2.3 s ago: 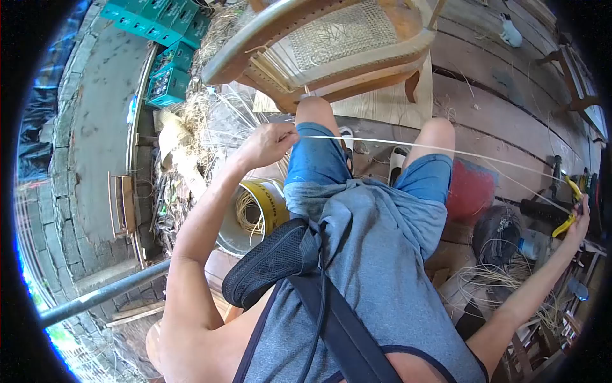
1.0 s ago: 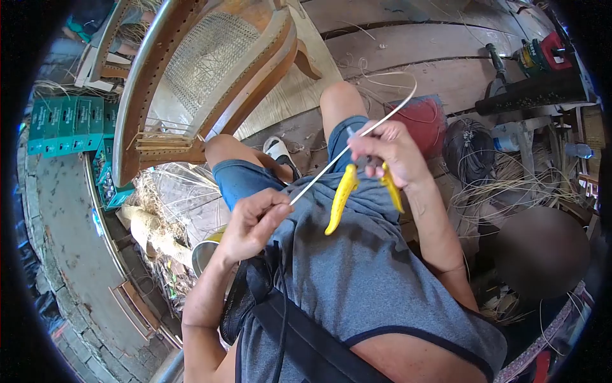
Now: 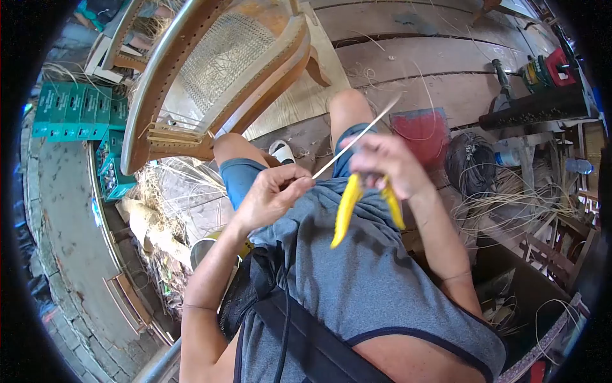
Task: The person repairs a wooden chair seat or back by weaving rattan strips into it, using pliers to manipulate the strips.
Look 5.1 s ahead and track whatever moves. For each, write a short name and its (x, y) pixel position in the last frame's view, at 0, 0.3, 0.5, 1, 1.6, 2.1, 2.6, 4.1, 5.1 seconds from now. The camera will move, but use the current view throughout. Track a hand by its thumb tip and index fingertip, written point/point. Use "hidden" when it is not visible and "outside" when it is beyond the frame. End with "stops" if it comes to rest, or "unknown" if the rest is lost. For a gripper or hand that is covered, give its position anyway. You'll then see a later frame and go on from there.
yellow-handled pliers: (367, 187) (331, 199) (330, 197) (351, 174) (404, 163) (342, 195) (342, 179) (351, 169) (399, 185)
long rattan strip: (352, 144) (358, 139) (353, 133) (349, 143) (346, 104) (337, 134) (327, 153) (309, 145) (372, 152)
left hand: (309, 183)/(310, 188) (307, 190)/(307, 190) (304, 192)/(305, 190) (276, 212)/(280, 212) (279, 181)/(281, 185) (294, 185)/(297, 190) (279, 205)/(281, 206) (304, 157)/(310, 159) (347, 172)/(349, 173)
right hand: (358, 157)/(346, 146) (322, 176)/(318, 176) (320, 174)/(320, 178) (341, 150)/(339, 153) (402, 118)/(385, 115) (330, 158)/(317, 155) (332, 149)/(330, 153) (319, 117)/(328, 129) (408, 119)/(402, 129)

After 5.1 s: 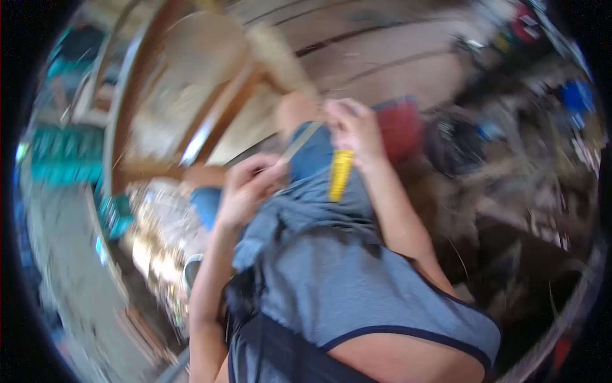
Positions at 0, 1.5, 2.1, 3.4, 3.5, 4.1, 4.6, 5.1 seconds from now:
long rattan strip: (300, 142) (216, 97) (207, 150) (176, 159) (179, 161) (193, 154) (151, 125) (181, 178)
left hand: (277, 166)/(282, 166) (233, 128)/(236, 127) (223, 174)/(228, 172) (175, 153)/(185, 163) (175, 153)/(184, 162) (200, 178)/(205, 179) (78, 200)/(84, 191) (172, 176)/(178, 177)
right hand: (333, 102)/(331, 113) (445, 222)/(445, 221) (470, 159)/(470, 154) (185, 164)/(185, 163) (188, 165)/(188, 164) (202, 158)/(201, 153) (154, 127)/(155, 124) (191, 179)/(189, 176)

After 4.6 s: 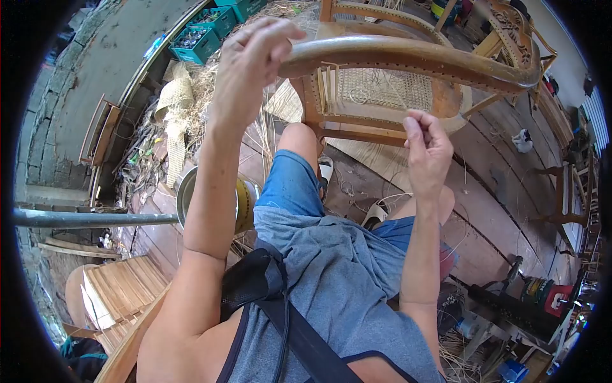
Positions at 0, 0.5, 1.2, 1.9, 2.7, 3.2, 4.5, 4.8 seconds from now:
long rattan strip: (407, 113) (340, 149) (353, 127) (345, 123) (377, 114) (357, 85) (333, 123) (337, 136)
left hand: (288, 36)/(301, 39) (338, 139)/(337, 144) (333, 114)/(337, 114) (342, 128)/(339, 121) (149, 115)/(158, 114) (271, 130)/(265, 126) (310, 119)/(307, 111) (332, 140)/(333, 129)
right hand: (410, 121)/(409, 117) (345, 163)/(345, 157) (369, 141)/(368, 132) (359, 125)/(356, 119) unknown

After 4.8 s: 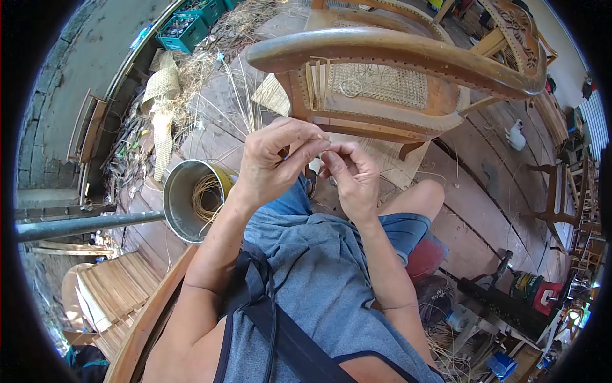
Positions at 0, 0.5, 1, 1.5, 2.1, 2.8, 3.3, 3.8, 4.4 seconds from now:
long rattan strip: (325, 141) (319, 138) (328, 128) (335, 123) (334, 138) (384, 112) (383, 110) (383, 108) (375, 111)
left hand: (320, 147)/(321, 135) (305, 139)/(306, 128) (316, 111)/(314, 107) (315, 121)/(316, 119) (336, 122)/(339, 127) (327, 143)/(329, 151) (328, 143)/(333, 147) (329, 143)/(332, 148) (331, 123)/(333, 129)
right hand: (327, 155)/(325, 150) (369, 150)/(372, 137) (332, 141)/(337, 133) (338, 140)/(331, 140) (347, 146)/(347, 140) (351, 71)/(355, 59) (354, 71)/(363, 55) (358, 67)/(367, 56) (346, 66)/(355, 58)

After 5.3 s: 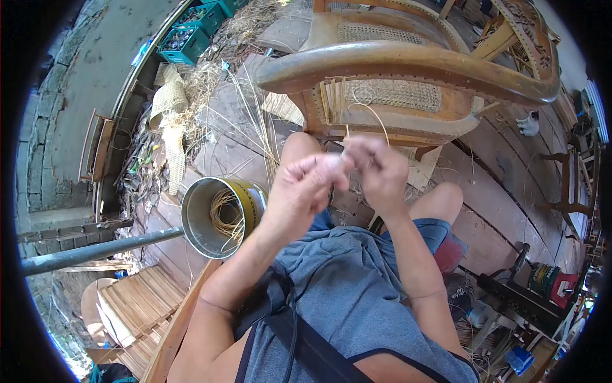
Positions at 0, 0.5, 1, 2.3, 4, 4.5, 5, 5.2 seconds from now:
long rattan strip: (376, 115) (357, 125) (359, 122) (358, 108) (385, 75) stops
wooden cane chair: (394, 94) (394, 94) (394, 94) (394, 94) (392, 67) (388, 62) (384, 57) (386, 68)
left hand: (330, 162)/(343, 163) (350, 21)/(346, 27) (359, 35)/(353, 47) (348, 41)/(348, 48) outside unknown
right hand: (349, 154)/(347, 144) (359, 99)/(351, 107) (360, 95)/(353, 102) (351, 118)/(348, 121) outside unknown

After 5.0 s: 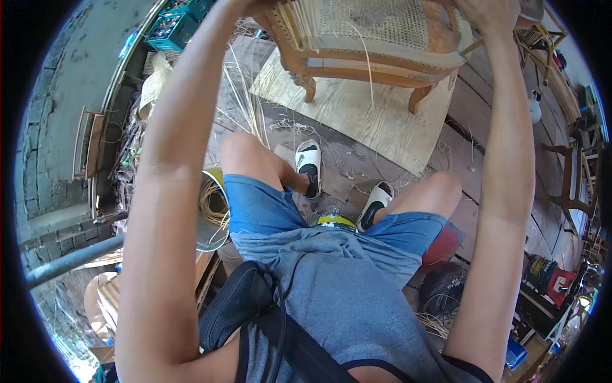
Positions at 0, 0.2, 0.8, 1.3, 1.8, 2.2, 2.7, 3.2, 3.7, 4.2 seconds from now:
long rattan strip: (367, 59) (367, 59) (367, 59) (367, 59) (308, 201) stops
wooden cane chair: (371, 34) (371, 45) (365, 165) (367, 185) (361, 168) stops
left hand: outside outside/(260, 10) (289, 200)/(287, 190) (306, 213)/(304, 218) (299, 202)/(302, 205) (300, 203)/(300, 202) (301, 208)/(296, 204) (299, 206)/(301, 200) stops
right hand: outside (475, 8)/(485, 19) (411, 263)/(423, 258) (364, 252)/(366, 243) (304, 218)/(306, 219) (307, 214)/(310, 214) (307, 213)/(312, 220) (307, 212)/(309, 216) stops

